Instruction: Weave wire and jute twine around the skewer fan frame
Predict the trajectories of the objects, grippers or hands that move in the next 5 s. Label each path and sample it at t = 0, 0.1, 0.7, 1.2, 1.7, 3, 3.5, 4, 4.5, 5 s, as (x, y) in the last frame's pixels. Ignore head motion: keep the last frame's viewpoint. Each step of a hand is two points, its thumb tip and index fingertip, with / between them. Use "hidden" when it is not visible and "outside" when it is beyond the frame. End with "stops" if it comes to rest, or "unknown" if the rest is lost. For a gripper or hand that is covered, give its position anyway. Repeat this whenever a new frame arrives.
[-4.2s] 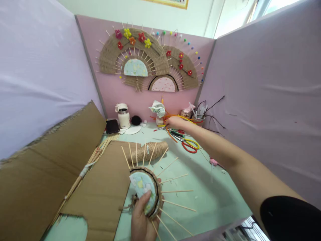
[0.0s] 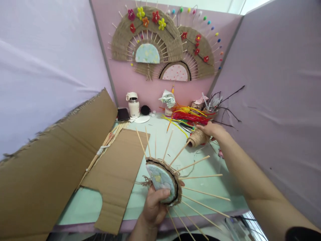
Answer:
semicircular skewer fan frame: (164, 181) (163, 181) (163, 181) (162, 181) (163, 181) (161, 179) (161, 180) (161, 179) (160, 178) (156, 177)
jute twine spool: hidden (199, 138) (157, 104) (149, 117) (151, 116) (144, 116) stops
left hand: (169, 191)/(172, 178) (168, 191)/(172, 178) (168, 192)/(172, 179) (168, 193)/(172, 178) (169, 191)/(172, 175) (167, 186)/(169, 175) (166, 186)/(168, 175) (166, 187)/(168, 175) (165, 185)/(167, 174) (160, 181)/(162, 170)

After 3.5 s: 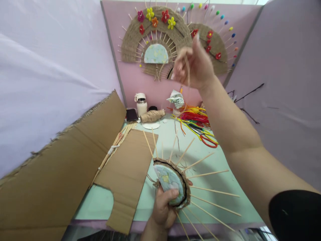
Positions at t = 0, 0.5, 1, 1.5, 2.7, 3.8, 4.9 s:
semicircular skewer fan frame: (171, 183) (172, 182) (171, 181) (166, 179) (183, 147) (180, 147) (183, 149)
left hand: (177, 190)/(179, 178) (176, 190)/(178, 178) (176, 189)/(177, 177) (171, 183)/(172, 172) (188, 152)/(190, 147) (186, 151)/(187, 145) (190, 154)/(190, 149)
right hand: (184, 44)/(175, 64) (164, 121)/(163, 119) (161, 116)/(160, 116) (168, 118)/(166, 118) (221, 127)/(216, 131) (212, 132)/(211, 139) (199, 145)/(196, 148)

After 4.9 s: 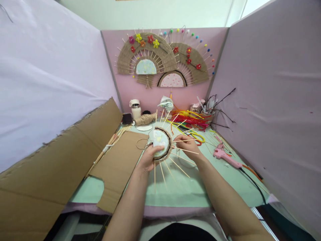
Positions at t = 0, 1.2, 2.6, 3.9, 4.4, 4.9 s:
semicircular skewer fan frame: (161, 143) (162, 144) (166, 153) (169, 156) (170, 155) (173, 154)
left hand: (165, 147)/(168, 144) (165, 149)/(169, 144) (169, 153)/(174, 142) (171, 159)/(178, 149) (172, 155)/(175, 152) (175, 154)/(175, 150)
right hand: (175, 140)/(174, 143) (191, 129)/(189, 130) (178, 135)/(179, 138) (184, 133)/(186, 132) (173, 141)/(172, 141) (174, 139)/(171, 141)

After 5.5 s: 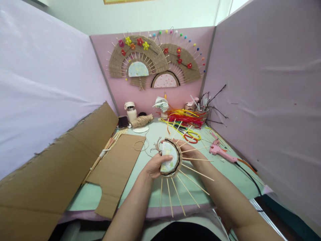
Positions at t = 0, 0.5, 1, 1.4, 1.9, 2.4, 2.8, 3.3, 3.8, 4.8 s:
semicircular skewer fan frame: (171, 157) (173, 150) (170, 153) (170, 162) (169, 171) (171, 176) (169, 172) (170, 174) (178, 178) (173, 169)
left hand: (173, 158)/(174, 154) (170, 148)/(172, 158) (174, 139)/(171, 136) (171, 146)/(170, 146) (175, 154)/(177, 153) (175, 158)/(180, 154) (174, 156)/(176, 154) (177, 159)/(179, 157) (185, 163)/(187, 158) (177, 152)/(175, 149)
right hand: (169, 141)/(165, 144) (174, 133)/(169, 140) unknown

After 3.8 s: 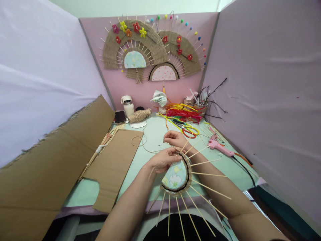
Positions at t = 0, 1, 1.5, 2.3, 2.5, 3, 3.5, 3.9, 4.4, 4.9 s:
semicircular skewer fan frame: (177, 173) (172, 164) (170, 167) (167, 153) (166, 153) (171, 158) (170, 164) (167, 155) (164, 151) (166, 154)
left hand: (184, 159)/(185, 153) (175, 147)/(174, 144) (177, 151)/(175, 147) (164, 137)/(158, 134) (164, 137)/(158, 134) (167, 140)/(166, 135) (172, 143)/(170, 142) (162, 136)/(160, 134) (155, 133)/(154, 133) (157, 138)/(157, 135)
right hand: (163, 141)/(165, 139) (186, 122)/(187, 123) (187, 122)/(188, 124) (177, 136)/(176, 138) (179, 133)/(177, 135) (180, 130)/(181, 133) (183, 125)/(185, 128) (178, 130)/(180, 132) (176, 137)/(175, 138) (176, 136)/(176, 137)

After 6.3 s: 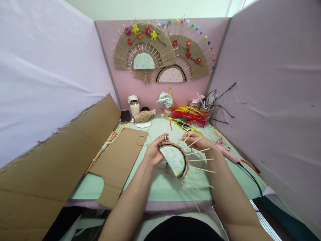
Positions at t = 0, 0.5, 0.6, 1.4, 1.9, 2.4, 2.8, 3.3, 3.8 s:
semicircular skewer fan frame: (174, 160) (174, 158) (174, 159) (173, 164) (172, 159) (170, 150) (171, 149) (172, 150) (174, 158)
left hand: (166, 136)/(167, 135) (165, 136)/(167, 134) (165, 136)/(167, 134) (168, 139)/(170, 138) (163, 136)/(165, 134) (156, 131)/(156, 132) (164, 137)/(155, 132) (164, 138)/(157, 132) (167, 141)/(162, 136)
right hand: (182, 138)/(183, 140) (184, 139)/(186, 141) (185, 138)/(186, 140) (190, 129)/(190, 131) (187, 129)/(186, 129) (184, 134)/(185, 135) (184, 136)/(186, 137) (186, 135)/(188, 136) (197, 125)/(196, 125)

